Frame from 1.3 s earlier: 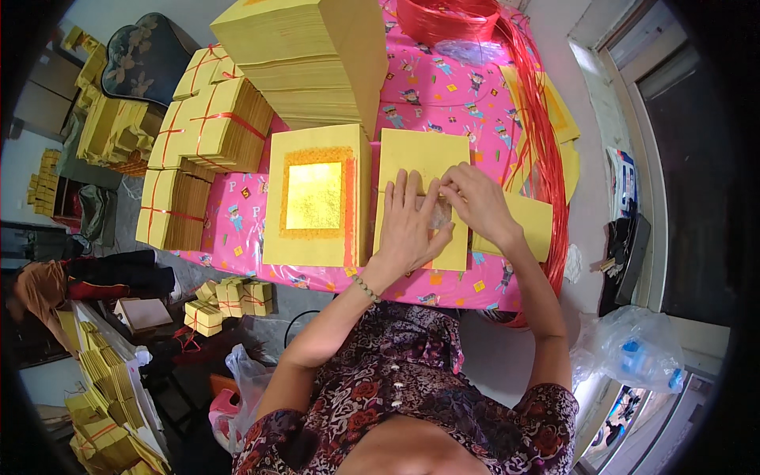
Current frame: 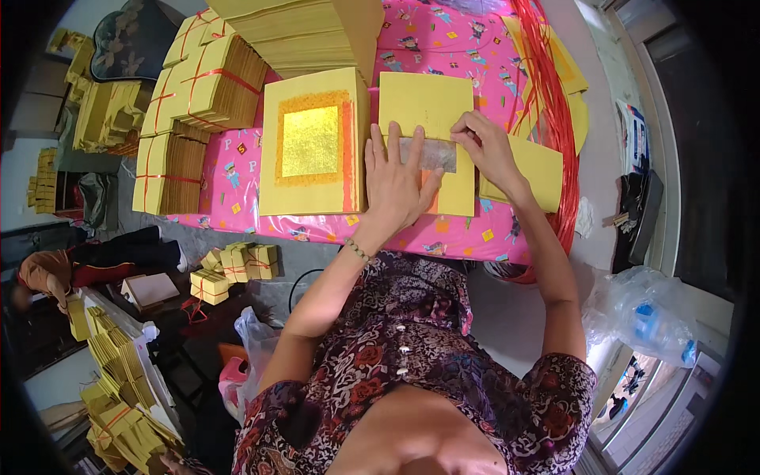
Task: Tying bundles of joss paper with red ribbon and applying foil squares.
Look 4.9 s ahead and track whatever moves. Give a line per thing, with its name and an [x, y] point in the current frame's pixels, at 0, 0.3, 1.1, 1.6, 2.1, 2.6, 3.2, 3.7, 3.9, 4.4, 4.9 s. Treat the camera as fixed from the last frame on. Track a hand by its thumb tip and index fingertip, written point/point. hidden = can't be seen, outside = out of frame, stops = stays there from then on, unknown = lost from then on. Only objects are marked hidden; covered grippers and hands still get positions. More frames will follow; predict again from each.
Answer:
yellow joss paper sheet with silver foil: [425, 106] [424, 105] [431, 92] [513, 133] [524, 169] [528, 173] [519, 173] stops
right hand: [455, 136]/[460, 133] [443, 134]/[452, 127] [466, 122]/[469, 113] [547, 158]/[557, 140] [543, 184]/[552, 171] [543, 187]/[556, 173] [461, 212]/[467, 190] [453, 206]/[459, 198] [453, 202]/[459, 196] [452, 199]/[460, 194] [452, 199]/[457, 189]

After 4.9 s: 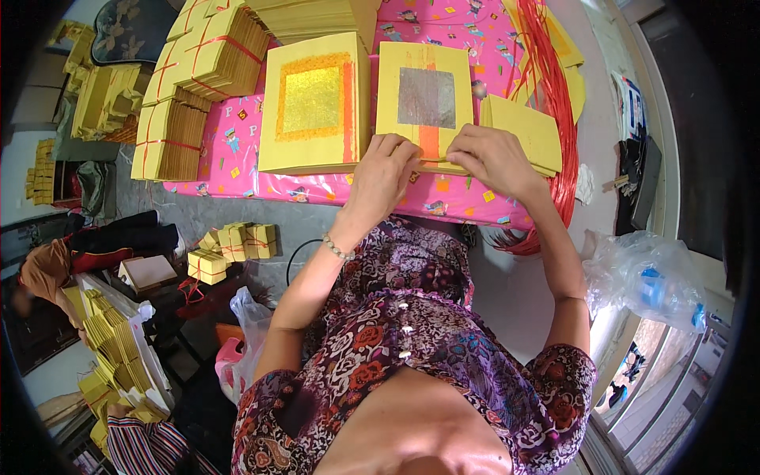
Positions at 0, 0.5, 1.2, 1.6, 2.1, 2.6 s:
yellow joss paper sheet with silver foil: [425, 102] [428, 80] [426, 69] stops
left hand: [413, 162]/[418, 150] [428, 129]/[428, 94] [459, 121]/[449, 78] [458, 121]/[451, 79] [460, 125]/[448, 84] [455, 128]/[444, 88]
right hand: [454, 157]/[458, 149] [460, 87]/[466, 84] [439, 46]/[444, 43] [425, 50]/[422, 46] [425, 51]/[422, 47] [451, 74]/[459, 69]

